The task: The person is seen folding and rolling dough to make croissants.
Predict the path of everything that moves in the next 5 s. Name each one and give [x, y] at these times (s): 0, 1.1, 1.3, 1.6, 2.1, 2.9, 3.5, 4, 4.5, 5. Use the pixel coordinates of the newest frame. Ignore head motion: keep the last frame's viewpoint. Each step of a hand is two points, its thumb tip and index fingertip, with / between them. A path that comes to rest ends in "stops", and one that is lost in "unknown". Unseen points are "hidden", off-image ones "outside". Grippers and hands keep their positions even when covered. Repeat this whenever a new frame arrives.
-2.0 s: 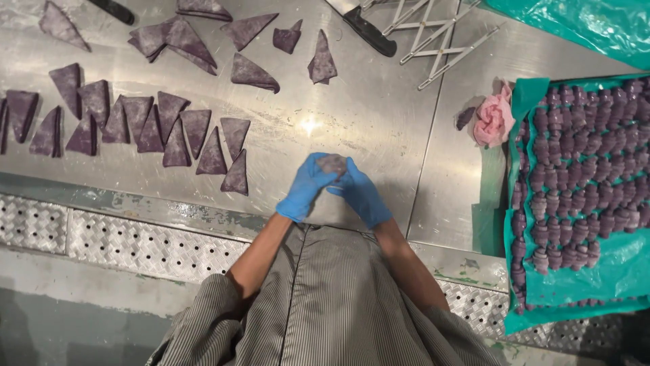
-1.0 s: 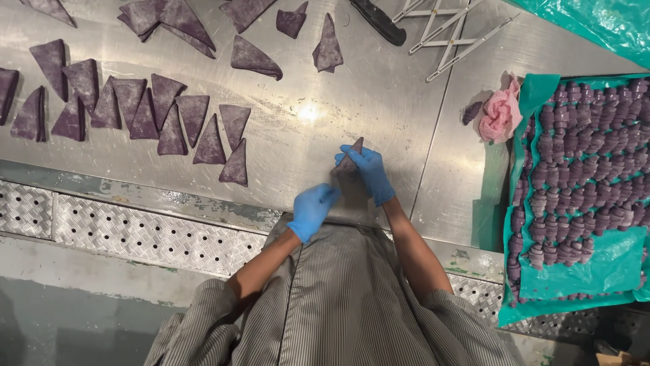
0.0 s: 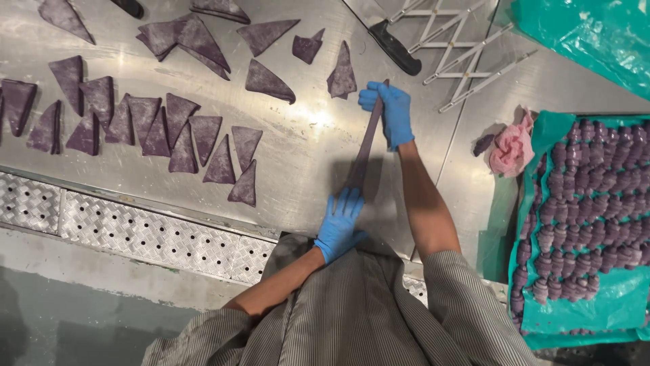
purple dough piece: [366, 147] [362, 164] [362, 165] [361, 165] [359, 164] stops
left hand: [365, 234]/[361, 198] [342, 199]/[343, 185] [340, 193]/[341, 189] [335, 190]/[339, 185] [351, 186]/[348, 172] [347, 198]/[340, 188] [350, 183]/[347, 172] [346, 187]/[346, 180] [348, 184]/[349, 174] [350, 181]/[351, 172]
right hand: [381, 85]/[371, 85] [372, 209]/[372, 194] [370, 205]/[369, 195] [367, 199]/[368, 194] [359, 190]/[363, 184] [351, 198]/[360, 189] [352, 195]/[359, 185] [352, 192]/[355, 182] [354, 184]/[355, 176] [354, 182]/[356, 171]

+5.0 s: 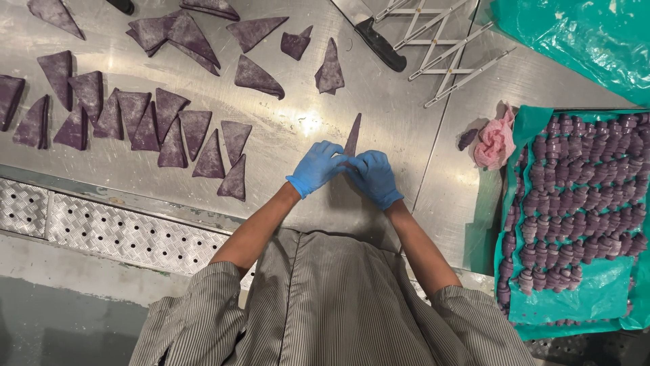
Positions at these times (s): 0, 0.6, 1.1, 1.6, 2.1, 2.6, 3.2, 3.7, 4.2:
purple dough piece: [350, 148] [353, 145] [366, 145] [384, 162] [397, 176] [401, 184] [410, 185] [433, 200] [496, 241]
left hand: [343, 170]/[344, 160] [347, 160]/[350, 147] [360, 151]/[362, 141] [377, 172]/[385, 162] [390, 185]/[397, 169] [402, 193]/[409, 179] [406, 196]/[414, 182] [427, 208]/[437, 194] [497, 241]/[504, 237]
right hand: [348, 171]/[349, 159] [353, 163]/[354, 148] [361, 160]/[381, 128] [387, 175]/[392, 140] [408, 187]/[417, 151] [412, 191]/[423, 156] [417, 195]/[431, 160] [446, 210]/[463, 180] [500, 253]/[506, 234]

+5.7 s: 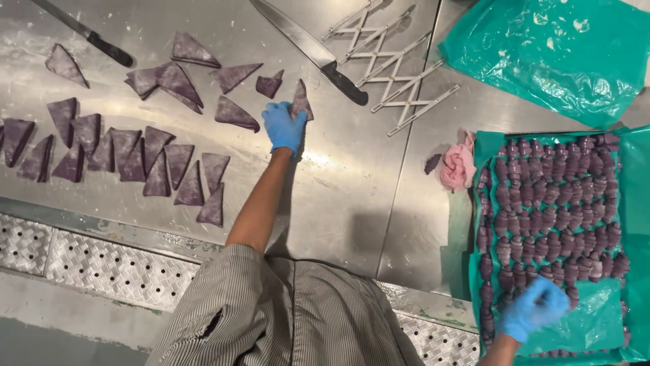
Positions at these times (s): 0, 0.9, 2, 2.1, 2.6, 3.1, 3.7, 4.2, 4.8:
stacked purple dough scraps: [301, 104] [331, 178] [293, 183] [293, 183] [248, 12] [240, 22] [240, 22] hidden hidden
purple dough piece: [234, 76] [234, 76] [234, 76] [234, 76] [234, 76] [241, 85] [326, 195] [315, 190] [308, 187]
left hand: [306, 113]/[288, 107] [313, 177]/[320, 163] [304, 193]/[301, 178] [295, 183]/[300, 174] [260, 41]/[235, 26] [247, 95]/[236, 89] [330, 216]/[331, 201] [316, 237]/[312, 208] [322, 240]/[315, 208]
right hand: [540, 281]/[531, 293] [349, 171]/[342, 168] [294, 205]/[293, 188] [295, 203]/[294, 182] [332, 191]/[335, 179] [343, 200]/[346, 189] [339, 187]/[326, 187] [320, 191]/[316, 188] [312, 181]/[309, 180]

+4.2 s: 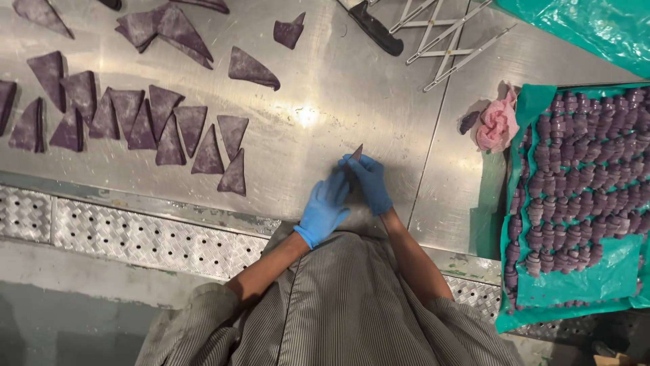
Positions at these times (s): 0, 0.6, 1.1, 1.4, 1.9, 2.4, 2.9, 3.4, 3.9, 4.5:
purple dough piece: [351, 166] [341, 159] [339, 116] [338, 101] [339, 133] [337, 153] stops
left hand: [348, 213]/[346, 183] [353, 215]/[346, 181] [356, 215]/[350, 181] [357, 216]/[351, 181] [358, 212]/[355, 182] [326, 186]/[327, 171] [318, 178]/[320, 172] [333, 171]/[328, 158] [323, 186]/[326, 175] [335, 173]/[329, 164]
right hand: [352, 162]/[346, 158] [343, 152]/[338, 149] [349, 71]/[342, 74] [350, 29]/[344, 34] [362, 51]/[361, 42] [344, 190]/[349, 179] [351, 184]/[351, 177] [346, 175]/[348, 172] [340, 191]/[343, 177] [339, 175]/[346, 166]

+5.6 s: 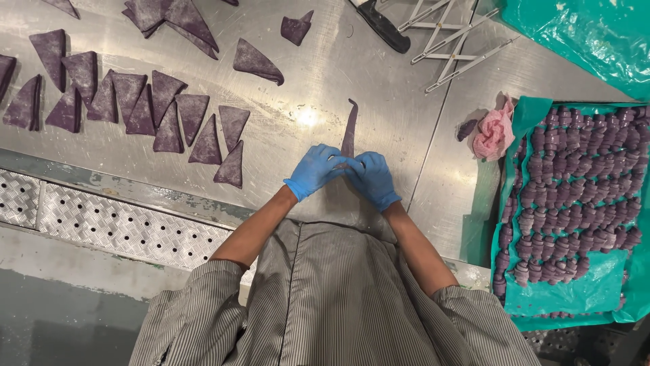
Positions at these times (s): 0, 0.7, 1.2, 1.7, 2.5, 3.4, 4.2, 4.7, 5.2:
purple dough piece: [348, 145] [349, 141] [354, 140] [379, 153] [396, 166] [412, 179] [442, 203] [466, 213] [476, 216]
left hand: [343, 172]/[345, 160] [345, 162]/[345, 150] [354, 146]/[357, 137] [370, 158]/[380, 155] [393, 179]/[402, 163] [405, 195]/[414, 179] [434, 207]/[442, 194] [458, 219]/[466, 203] [470, 223]/[476, 207]
right hand: [346, 172]/[348, 160] [347, 164]/[351, 148] [359, 153]/[380, 124] [380, 159]/[383, 128] [404, 179]/[406, 141] [418, 191]/[426, 155] [456, 215]/[469, 178] [476, 228]/[490, 190] [492, 227]/[505, 194]

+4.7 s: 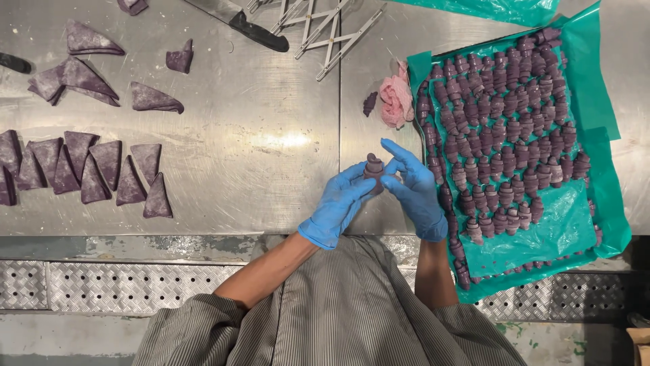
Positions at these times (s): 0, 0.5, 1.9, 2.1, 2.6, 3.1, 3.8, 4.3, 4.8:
purple dough piece: [374, 173] [407, 175] [575, 196] [570, 198] hidden hidden hidden hidden [568, 195]
purple dough triangle: [152, 99] [152, 99] [152, 99] [152, 99] [152, 99] [152, 99] [235, 115] [275, 124] [317, 155]
left hand: [369, 181]/[377, 165] [382, 182]/[389, 166] [379, 182]/[382, 173] [377, 183]/[381, 175] [303, 159]/[302, 148] [219, 176]/[209, 164] [232, 188]/[227, 177] [256, 158]/[236, 135] [314, 167]/[323, 168]
right hand: [382, 183]/[385, 144] [403, 178]/[406, 144] [545, 200]/[551, 198] [541, 200]/[546, 196] [546, 207]/[539, 210] [316, 155]/[318, 140] [243, 124]/[233, 112] [274, 120]/[272, 115] [316, 184]/[317, 173]

